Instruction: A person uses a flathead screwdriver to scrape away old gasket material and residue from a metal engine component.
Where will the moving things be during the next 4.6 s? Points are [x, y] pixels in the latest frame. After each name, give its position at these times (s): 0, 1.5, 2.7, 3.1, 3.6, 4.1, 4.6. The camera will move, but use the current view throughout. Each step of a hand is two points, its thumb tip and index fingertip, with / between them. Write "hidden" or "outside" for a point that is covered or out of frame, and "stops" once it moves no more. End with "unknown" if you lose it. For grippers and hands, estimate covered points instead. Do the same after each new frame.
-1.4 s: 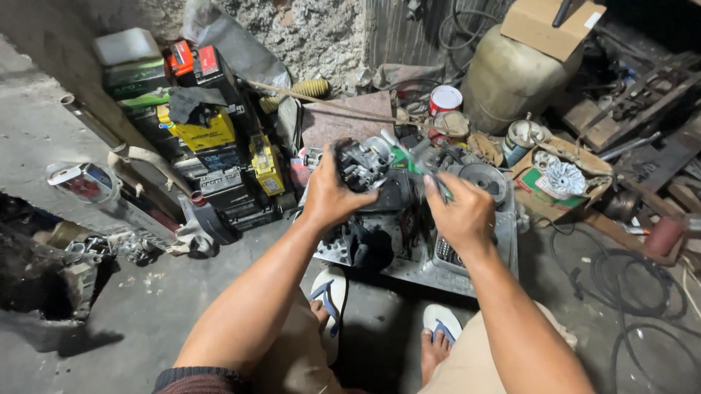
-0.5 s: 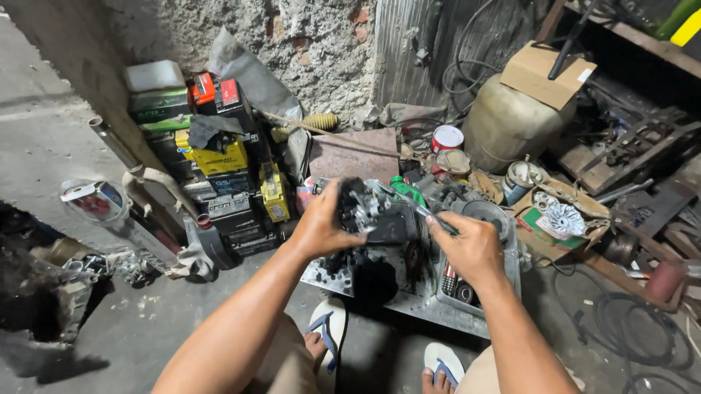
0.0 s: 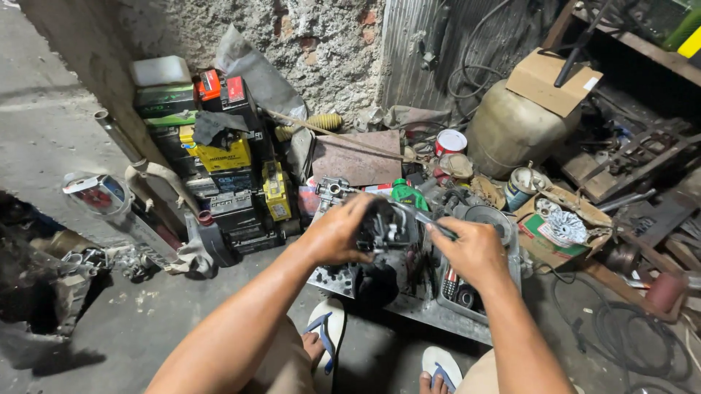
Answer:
metal carburetor: [383, 225] [349, 203] [346, 194] [355, 195] [371, 195] [364, 198] [366, 199]
green-handled brush tool: [428, 222] [419, 218] [430, 223] [415, 234] [412, 253] [439, 213] [426, 217]
left hand: [369, 263]/[376, 195] [370, 221]/[335, 186] [354, 189]/[329, 200] [351, 183]/[334, 202] [362, 184]/[349, 202] [350, 178]/[366, 191] [342, 181]/[371, 190]
right hand: [434, 234]/[438, 229] [435, 234]/[442, 229] [446, 239]/[447, 235] [425, 248]/[430, 240] [417, 262]/[420, 257] [452, 230]/[452, 226] [435, 227]/[443, 228]

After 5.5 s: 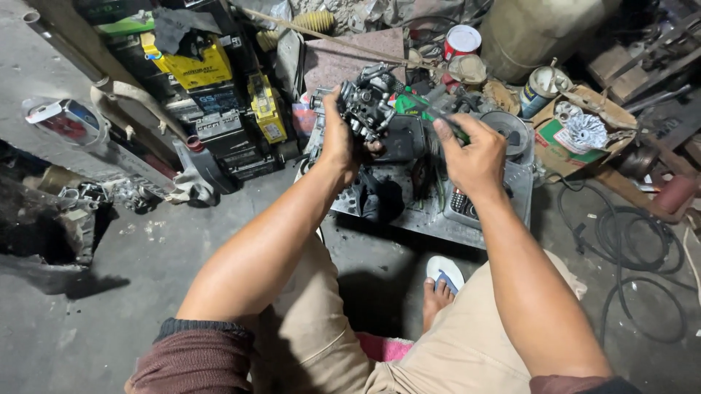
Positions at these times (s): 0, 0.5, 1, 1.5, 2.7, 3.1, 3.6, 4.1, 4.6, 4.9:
metal carburetor: [366, 103] [358, 97] [360, 98] [360, 95] [357, 99] [360, 101] [352, 95] [357, 97] [361, 101] [355, 93]
green-handled brush tool: [435, 114] [433, 112] [439, 112] [420, 126] [419, 135] [432, 117] [430, 110] [433, 110] [432, 110] [441, 103]
left hand: [336, 79]/[369, 95] [326, 76]/[364, 93] [329, 76]/[366, 93] [327, 75]/[361, 91] [321, 82]/[361, 94] [325, 82]/[367, 97] [312, 84]/[364, 96] [320, 84]/[375, 94] [324, 81]/[368, 89] [316, 80]/[362, 90]
right hand: [440, 121]/[445, 124] [444, 127]/[451, 129] [451, 128]/[455, 132] [432, 134]/[442, 149] [432, 144]/[442, 139] [442, 132]/[450, 133] [442, 128]/[447, 129] [445, 128]/[451, 125] [446, 128]/[453, 126] [452, 122]/[460, 123]

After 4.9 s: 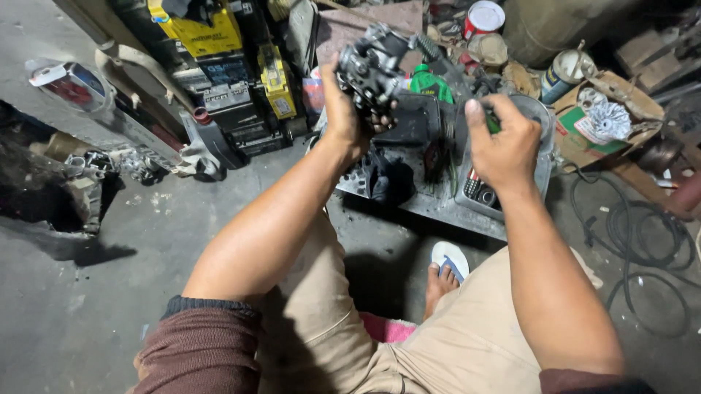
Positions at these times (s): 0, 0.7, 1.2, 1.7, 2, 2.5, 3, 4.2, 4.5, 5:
metal carburetor: [371, 72] [367, 73] [358, 70] [369, 74] [368, 72] [373, 70] [367, 68] [363, 66] [362, 68] [357, 67]
green-handled brush tool: [462, 85] [429, 150] [468, 90] [445, 115] [461, 98] [456, 102] [467, 96] [457, 105] [447, 101] [455, 95]
left hand: [331, 56]/[378, 69] [329, 56]/[381, 74] [321, 60]/[378, 71] [329, 62]/[364, 60] [327, 60]/[364, 65] [332, 62]/[361, 57] [327, 59]/[368, 66] [322, 56]/[367, 65] [322, 56]/[365, 58] [315, 57]/[361, 72]
right hand: [473, 107]/[481, 108] [449, 160]/[453, 158] [487, 107]/[490, 105] [460, 122]/[469, 121] [482, 110]/[493, 110] [472, 117]/[481, 120] [488, 111]/[492, 122] [473, 119]/[473, 128] [461, 115]/[469, 115] [470, 112]/[480, 107]

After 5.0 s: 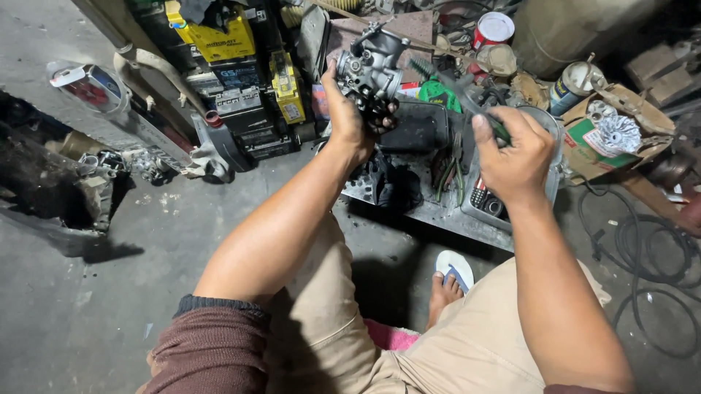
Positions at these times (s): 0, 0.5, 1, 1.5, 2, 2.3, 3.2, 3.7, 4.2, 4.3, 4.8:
metal carburetor: [369, 72] [372, 73] [377, 76] [379, 81] [380, 79] [378, 75] [376, 76] [372, 71] [384, 78] [384, 75] [381, 81]
green-handled brush tool: [467, 102] [467, 104] [487, 99] [479, 102] [476, 104] [473, 104] [469, 96] [472, 97] [462, 108] [463, 103] [459, 118]
left hand: [328, 62]/[372, 77] [334, 63]/[382, 69] [337, 58]/[392, 77] [343, 57]/[393, 77] [345, 55]/[395, 81] [339, 58]/[385, 79] [339, 58]/[386, 77] [331, 59]/[379, 70] [343, 57]/[383, 74] [343, 57]/[381, 76] [344, 54]/[374, 71]
right hand: [481, 119]/[491, 114] [485, 121]/[492, 113] [499, 117]/[508, 103] [502, 116]/[499, 102] [494, 123]/[496, 110] [492, 121]/[497, 108] [489, 113]/[496, 99] [488, 118]/[494, 104] [476, 125]/[482, 111] [477, 123]/[483, 108] [471, 125]/[475, 120]

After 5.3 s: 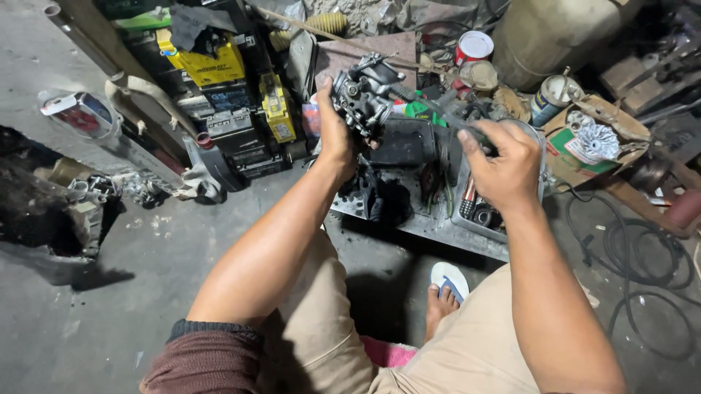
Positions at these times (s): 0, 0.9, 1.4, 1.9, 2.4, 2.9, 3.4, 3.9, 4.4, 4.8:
metal carburetor: [365, 96] [369, 94] [371, 99] [367, 97] [368, 98] [367, 98] [368, 95] [367, 96] [383, 101] [392, 115]
green-handled brush tool: [449, 120] [445, 120] [440, 135] [446, 119] [436, 133] [445, 120] [435, 128] [439, 129] [468, 124] [456, 147]
left hand: [329, 72]/[361, 90] [328, 77]/[366, 93] [331, 80]/[366, 95] [328, 79]/[366, 94] [333, 73]/[364, 91] [325, 71]/[358, 88] [331, 76]/[361, 91] [333, 76]/[363, 91] [361, 86]/[379, 94] [392, 109]/[375, 109]
right hand: [463, 133]/[468, 130] [463, 138]/[471, 127] [455, 145]/[461, 132] [459, 137]/[466, 126] [450, 143]/[454, 138] [457, 139]/[458, 132] [450, 144]/[453, 137] [455, 141]/[459, 137] [486, 145]/[490, 145] [470, 157]/[472, 158]

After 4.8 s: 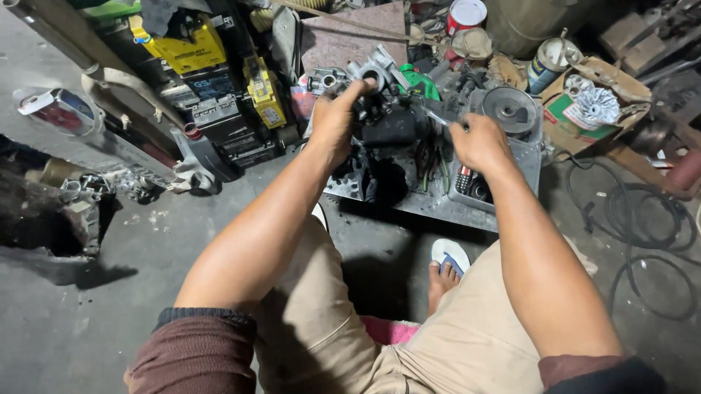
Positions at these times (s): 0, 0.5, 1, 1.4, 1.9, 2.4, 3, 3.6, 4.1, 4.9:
metal carburetor: [370, 90] [375, 76] [370, 73] [368, 71] [360, 71] [363, 71] [373, 80] [380, 90] [385, 94] [375, 85]
green-handled brush tool: [440, 119] [426, 139] [448, 99] [451, 74] [427, 97] [436, 99] [441, 90] [439, 95] [434, 97] [441, 93]
left hand: [370, 82]/[353, 85] [401, 98]/[354, 67] [396, 100]/[349, 67] [395, 95]/[349, 66] [387, 95]/[339, 69] [376, 112]/[327, 54] [379, 124]/[355, 48] [380, 133]/[357, 58] [383, 136]/[365, 67] [381, 124]/[354, 67]
right hand: [455, 129]/[458, 130] [435, 149]/[437, 144] [462, 115]/[466, 108] [468, 94]/[470, 97] [437, 114]/[441, 108] [445, 118]/[447, 111] [460, 109]/[462, 99] [459, 107]/[469, 100] [456, 103]/[464, 105] [463, 105]/[464, 119]

